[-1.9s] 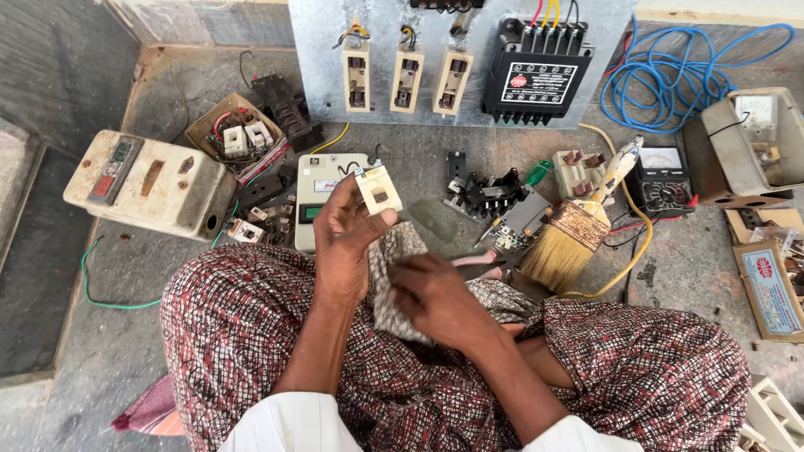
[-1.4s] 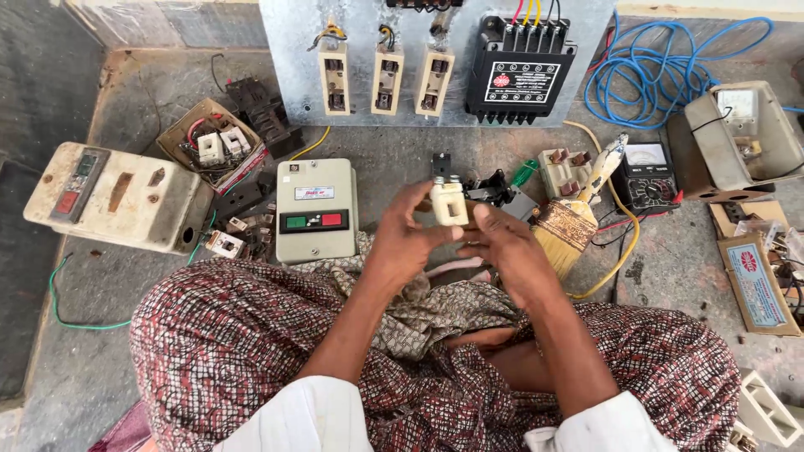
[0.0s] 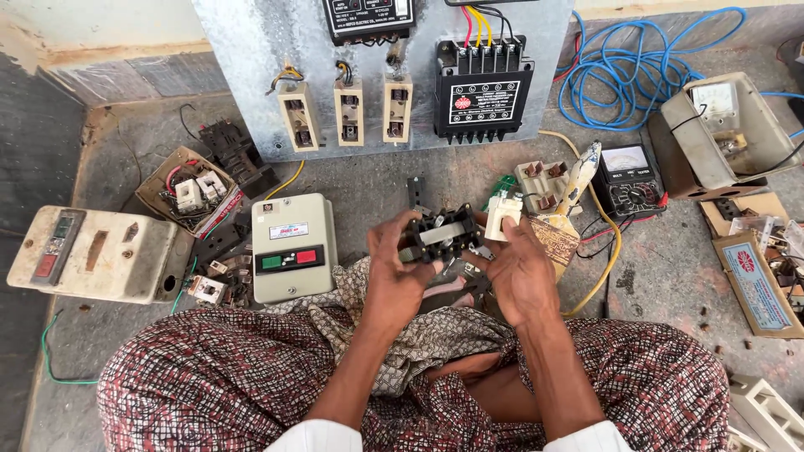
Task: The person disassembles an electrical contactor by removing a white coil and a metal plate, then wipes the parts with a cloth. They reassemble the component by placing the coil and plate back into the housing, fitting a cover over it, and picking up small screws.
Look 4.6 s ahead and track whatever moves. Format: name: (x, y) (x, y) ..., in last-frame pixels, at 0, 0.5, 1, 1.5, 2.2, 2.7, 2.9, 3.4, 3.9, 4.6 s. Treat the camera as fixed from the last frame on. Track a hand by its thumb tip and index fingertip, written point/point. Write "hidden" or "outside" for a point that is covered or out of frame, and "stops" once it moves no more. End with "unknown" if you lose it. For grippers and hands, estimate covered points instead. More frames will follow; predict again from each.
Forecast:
white contactor coil: (502, 217) (473, 233) (467, 237) (478, 238) (467, 245) (466, 249) (465, 238) (467, 237) (460, 238) (430, 247)
black contactor housing: (442, 235) (420, 253) (398, 252) (394, 258) (395, 258) (391, 257) (388, 257) (387, 255) (391, 249) (383, 249)
left hand: (440, 267)/(420, 210) (402, 268)/(370, 234) (361, 253)/(387, 240) (356, 255)/(385, 235) (357, 256)/(382, 238) (353, 255)/(377, 242) (351, 254)/(375, 242) (354, 254)/(370, 240) (366, 254)/(370, 234) (372, 255)/(368, 236)
right hand: (508, 220)/(491, 208) (481, 240)/(486, 228) (477, 246)/(461, 233) (478, 248)/(483, 232) (506, 230)/(481, 231) (495, 242)/(457, 235) (494, 248)/(458, 238) (499, 237)/(467, 235) (470, 242)/(463, 227) (441, 263)/(441, 230)

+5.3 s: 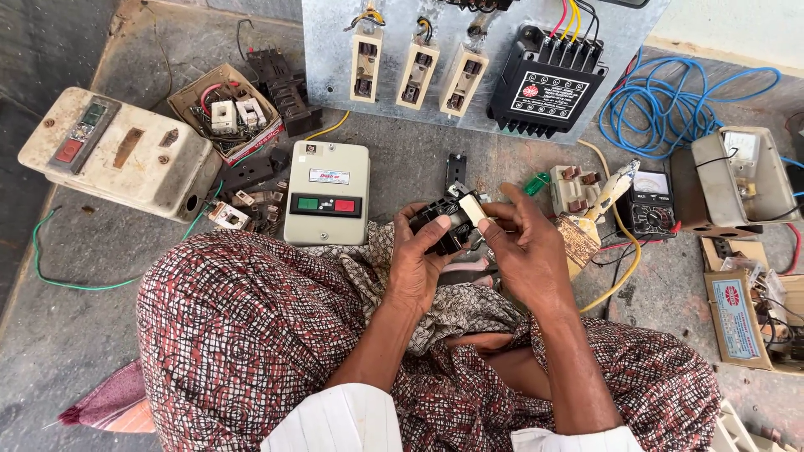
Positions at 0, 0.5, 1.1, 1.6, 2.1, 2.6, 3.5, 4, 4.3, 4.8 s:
white contactor coil: (474, 211) (472, 215) (468, 217) (466, 218) (462, 216) (457, 221) (449, 227) stops
left hand: (443, 221)/(425, 207) (444, 224)/(428, 208) (445, 223)/(430, 210) (449, 223)/(429, 212) (446, 219)/(426, 211) (436, 223)/(421, 210) (421, 214)/(425, 208) (433, 220)/(417, 206) (434, 220)/(418, 201) (444, 226)/(427, 195)
right hand: (481, 225)/(503, 185) (482, 228)/(508, 181) (477, 227)/(504, 180) (475, 228)/(478, 216) (471, 228)/(476, 218) (460, 240)/(464, 216) (451, 256)/(449, 233) (443, 253)/(460, 221) (443, 249)/(489, 219) (451, 253)/(475, 225)

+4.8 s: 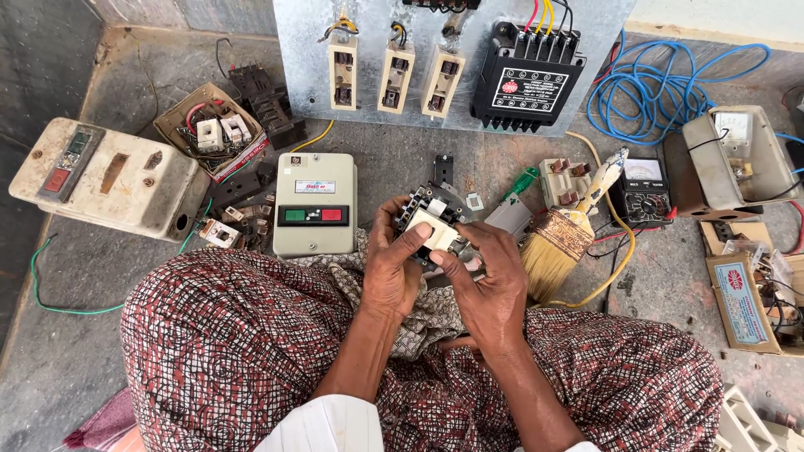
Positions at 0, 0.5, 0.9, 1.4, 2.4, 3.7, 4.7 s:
white contactor coil: (432, 232) (440, 230) (437, 230) (447, 236) (433, 240) (424, 224) (399, 211)
black contactor housing: (432, 226) (435, 228) (431, 228) (444, 230) (433, 238) (423, 227) (392, 212)
left hand: (425, 229)/(409, 199) (437, 232)/(416, 197) (430, 231)/(412, 202) (444, 234)/(426, 206) (425, 238)/(407, 214) (414, 219)/(412, 207) (395, 206)/(373, 200)
right hand: (433, 256)/(457, 226) (439, 255)/(462, 229) (439, 250)/(481, 212) (450, 248)/(453, 218) (476, 233)/(462, 213) (463, 249)/(463, 232) (490, 207)/(484, 198)

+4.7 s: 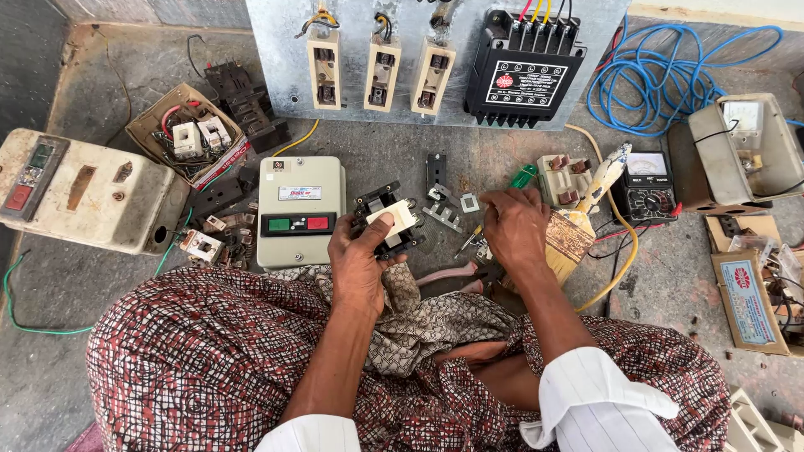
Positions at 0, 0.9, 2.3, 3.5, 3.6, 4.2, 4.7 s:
white contactor coil: (393, 220) (403, 227) (381, 223) (380, 225) (380, 225) (414, 232) (417, 239)
black contactor housing: (386, 221) (395, 228) (373, 226) (373, 226) (373, 226) (406, 234) (413, 240)
patterned grey cloth: (427, 320) (427, 320) (408, 319) (417, 317) stops
small square metal plate: (470, 202) (468, 200) hidden (422, 252) (422, 253) (436, 232) (427, 239)
left hand: (388, 217)/(366, 208) (398, 224)/(373, 212) (377, 225)/(357, 219) (376, 227)/(357, 219) (377, 226)/(360, 217) (410, 235)/(385, 214) (419, 235)/(390, 215)
right hand: (490, 210)/(484, 201) (479, 209)/(471, 190) (409, 273)/(406, 270) (430, 245)/(429, 243) (432, 248)/(430, 244) (448, 236)/(442, 225) (437, 239)/(433, 224)

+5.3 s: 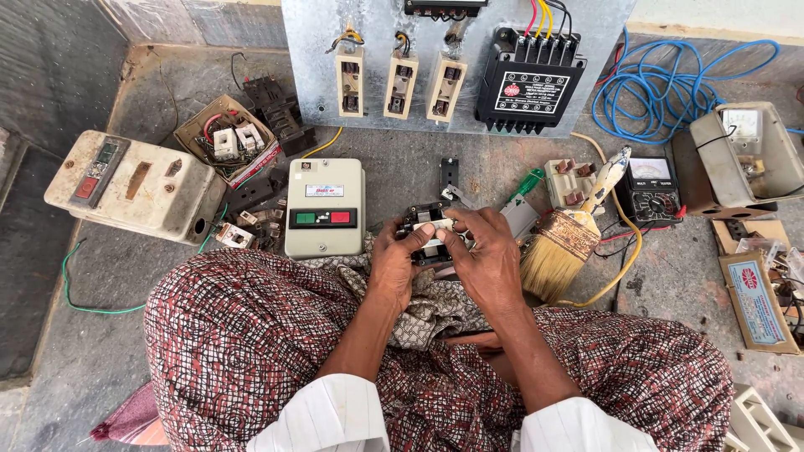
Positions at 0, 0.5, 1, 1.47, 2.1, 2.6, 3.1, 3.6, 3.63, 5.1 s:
white contactor coil: (435, 230) (438, 239) (446, 245) (453, 247) (458, 201) (420, 208) (417, 208) (418, 210) (418, 211) (422, 223)
black contactor housing: (428, 235) (433, 240) (439, 247) (448, 249) (450, 202) (414, 210) (410, 210) (410, 212) (410, 212) (418, 222)
E-shaped metal core: (454, 221) (454, 221) (454, 221) (454, 221) (454, 221) (459, 221) (458, 206) (454, 204) (448, 203) (437, 214)
left hand: (430, 225)/(418, 214) (433, 229)/(423, 215) (440, 238)/(423, 220) (439, 253)/(424, 218) (446, 204)/(422, 171) (410, 218)/(391, 196) (410, 219)/(387, 197) (415, 223)/(387, 195) (416, 223)/(386, 196) (429, 234)/(396, 199)
right hand: (442, 234)/(448, 218) (438, 256)/(439, 227) (442, 268)/(442, 234) (451, 271)/(449, 236) (454, 233)/(457, 188) (468, 229)/(473, 213) (456, 212)/(453, 206) (459, 201)/(446, 201) (454, 203)/(444, 200) (427, 226)/(442, 232)

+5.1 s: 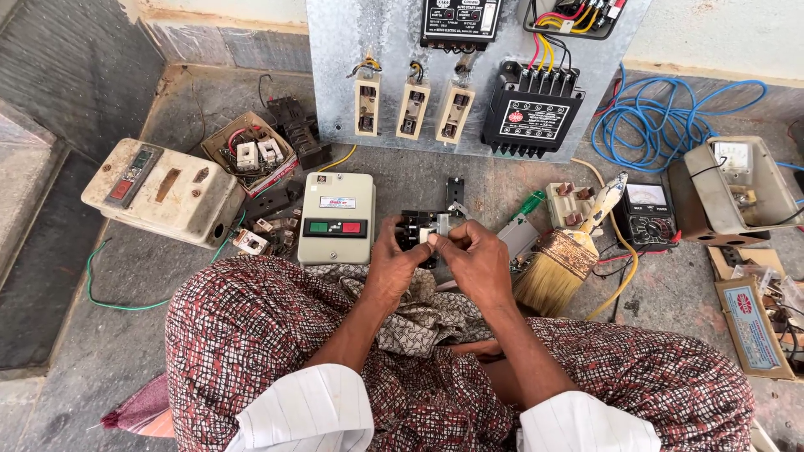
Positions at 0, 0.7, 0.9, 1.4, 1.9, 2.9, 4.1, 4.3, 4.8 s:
white contactor coil: (427, 237) (446, 257) (451, 255) (452, 256) (450, 255) (427, 224) (445, 235) stops
black contactor housing: (423, 236) (441, 254) (445, 252) (448, 254) (447, 255) (419, 226) (441, 236) stops
E-shaped metal core: (442, 230) (441, 256) (446, 253) (450, 255) (448, 252) (424, 224) (436, 234) (434, 233) (429, 232)
grey contactor cover: (518, 236) (518, 236) (518, 236) (518, 236) (518, 236) (514, 237) (523, 232) (506, 232) (486, 228)
left hand: (433, 247)/(403, 214) (428, 257)/(430, 229) (436, 259)/(429, 229) (456, 267)/(436, 231) (452, 265)/(426, 232) (434, 235)/(401, 211) (443, 244)/(424, 213) (441, 245)/(419, 216) (436, 242)/(414, 215)
right hand: (432, 240)/(446, 247) (437, 250)/(438, 225) (444, 242)/(442, 227) (451, 243)/(446, 229) (468, 230)/(455, 239) (536, 220)/(529, 213) (537, 224)/(536, 226) (523, 223)/(526, 226) (509, 221)/(499, 221)

